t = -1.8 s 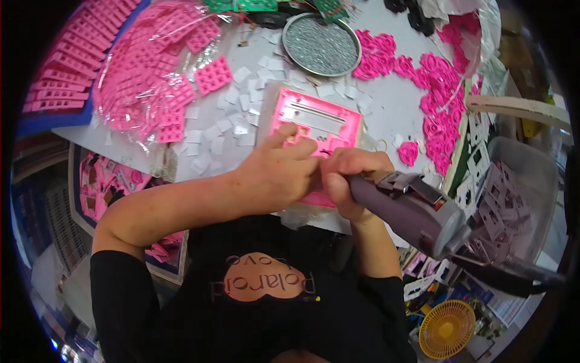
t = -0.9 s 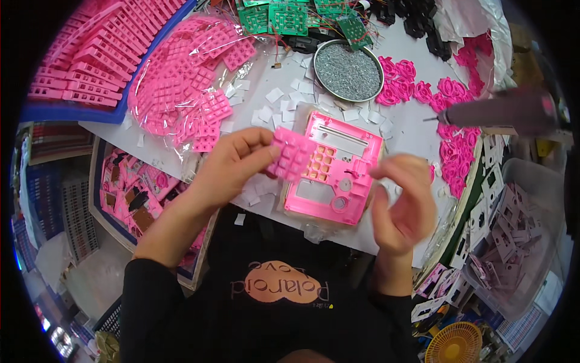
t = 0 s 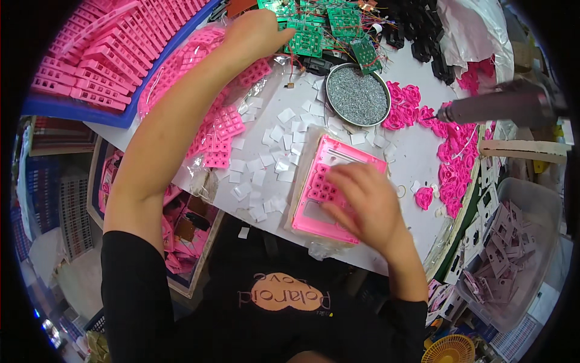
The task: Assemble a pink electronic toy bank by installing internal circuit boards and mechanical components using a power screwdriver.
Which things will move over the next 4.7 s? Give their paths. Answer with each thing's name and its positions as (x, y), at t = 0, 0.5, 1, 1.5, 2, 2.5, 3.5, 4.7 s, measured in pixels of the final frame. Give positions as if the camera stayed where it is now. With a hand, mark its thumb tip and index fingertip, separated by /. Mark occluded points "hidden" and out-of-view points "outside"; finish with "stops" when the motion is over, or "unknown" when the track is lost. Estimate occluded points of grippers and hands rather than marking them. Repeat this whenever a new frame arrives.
brown and green wired circuit board: (305, 38) (325, 14) (371, 130) (312, 122) (273, 141) (280, 167) (339, 213) (331, 178)
left hand: (291, 35)/(273, 37) (302, 32)/(290, 25) (279, 163)/(286, 144) (296, 133)/(305, 110) (263, 144)/(282, 138) (263, 172)/(288, 153) (303, 257)/(318, 243) (306, 232)/(321, 197)
right hand: (327, 207)/(333, 173) (308, 237)/(320, 181) (377, 144)/(370, 130) (337, 130)/(323, 118) (367, 167)/(366, 148) (337, 189)/(322, 159) (345, 216)/(341, 191) (324, 220)/(332, 187)

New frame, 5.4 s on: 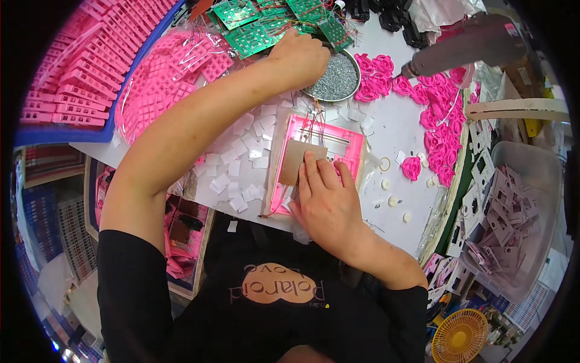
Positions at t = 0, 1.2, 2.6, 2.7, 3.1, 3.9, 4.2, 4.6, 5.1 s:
grey power screwdriver: (464, 49) (415, 190) (377, 205) (376, 213) (432, 197) (453, 118) (425, 152) (416, 152) (431, 167)
left hand: (320, 62)/(311, 65) (300, 191)/(299, 187) (299, 179)/(297, 170) (297, 178)/(296, 171) (299, 191)/(300, 185) (317, 71)/(318, 72) (323, 71)/(317, 71) (302, 160)/(302, 157) (293, 173)/(288, 166)
right hand: (298, 200)/(307, 167) (359, 205)/(353, 133) (292, 201)/(311, 169) (289, 203)/(307, 174) (347, 219)/(357, 160) (367, 123)/(385, 76) (333, 141)/(350, 116) (323, 150)/(343, 118) (312, 159)/(331, 121)

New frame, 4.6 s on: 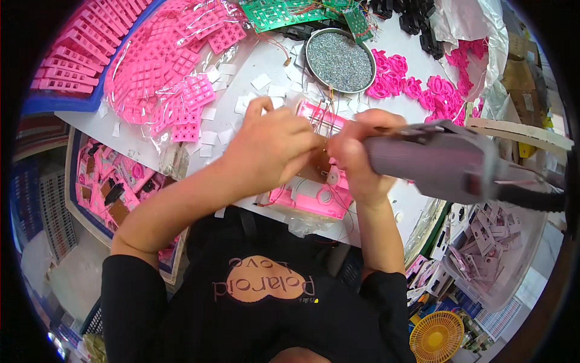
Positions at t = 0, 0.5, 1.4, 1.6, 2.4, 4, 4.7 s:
grey power screwdriver: (430, 162) (447, 180) (402, 136) (438, 119) (508, 110) stops
brown and green wired circuit board: (314, 162) (308, 153) (298, 162) (312, 151) stops
left hand: (309, 150)/(311, 146) (297, 162)/(294, 154) (289, 197)/(296, 190) (293, 201)/(302, 197) (294, 176)/(292, 169) (284, 176)/(287, 173) (284, 177)/(287, 175)
right hand: (343, 145)/(368, 115) (340, 156)/(365, 119) (290, 125)/(310, 106) (328, 123)/(358, 73) (308, 169)/(308, 165) stops

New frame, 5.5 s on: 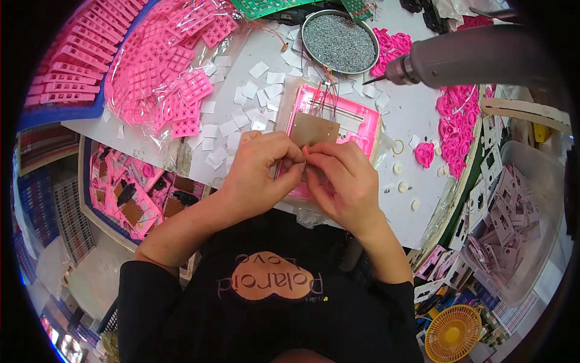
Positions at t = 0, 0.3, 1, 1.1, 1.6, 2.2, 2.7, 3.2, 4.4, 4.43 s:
left hand: (295, 169)/(294, 166) (300, 169)/(298, 169) (304, 160)/(307, 156) (306, 160)/(309, 153) (299, 169)/(307, 157) (273, 195)/(271, 165) (282, 153)/(298, 133) (318, 199)/(312, 183) (305, 211)/(336, 202) (306, 212)/(337, 202)
right hand: (315, 168)/(314, 158) (315, 168)/(317, 157) (311, 178)/(311, 168) (312, 178)/(313, 168) (310, 188)/(307, 180) (315, 197)/(304, 173) (319, 200)/(295, 172) (336, 197)/(329, 174) (343, 207)/(348, 200) (344, 208)/(347, 202)

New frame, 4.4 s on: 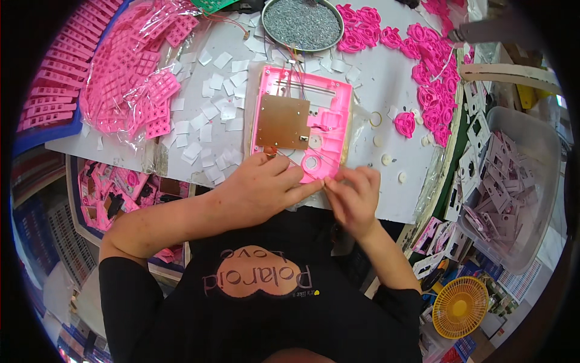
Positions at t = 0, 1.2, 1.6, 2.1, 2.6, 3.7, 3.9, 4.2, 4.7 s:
left hand: (287, 196)/(318, 182) (300, 75)/(295, 70) (308, 90)/(309, 82) (305, 101)/(305, 95) (306, 121)/(308, 116) (309, 99)/(310, 94) (308, 97)/(310, 92) (313, 99)/(314, 92) (295, 78)/(290, 70)
right hand: (327, 188)/(329, 180) (300, 108)/(298, 100) (329, 100)/(329, 89) (312, 133)/(316, 129) (316, 134)/(318, 128) (318, 119)/(323, 111) (324, 135)/(320, 121) (320, 135)/(320, 116) (322, 119)/(325, 102)

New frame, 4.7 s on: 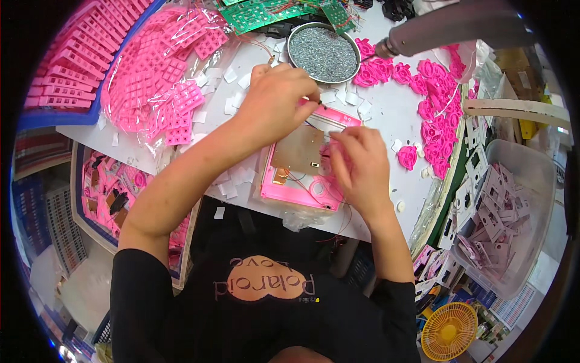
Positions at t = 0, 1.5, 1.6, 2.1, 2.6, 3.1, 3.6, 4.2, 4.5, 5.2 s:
black plastic mechanism part: hidden (415, 36) (425, 57) (313, 173) (295, 160) (311, 149) (312, 153) (304, 155) (305, 154) (300, 153)
left hand: (314, 108)/(310, 99) (296, 141)/(297, 135) (299, 142)/(301, 136) (298, 139)/(302, 134) (295, 122)/(294, 118) (299, 135)/(300, 127) (294, 142)/(298, 134) (290, 145)/(299, 138) (288, 152)/(293, 141) (301, 143)/(294, 140)
right hand: (334, 149)/(339, 134) (408, 45)/(412, 36) (422, 61)/(426, 50) (355, 147)/(340, 144) (316, 172)/(310, 137) (322, 168)/(328, 138) (320, 170)/(327, 140) (318, 169)/(316, 140) (317, 166)/(312, 143) (321, 168)/(313, 146)

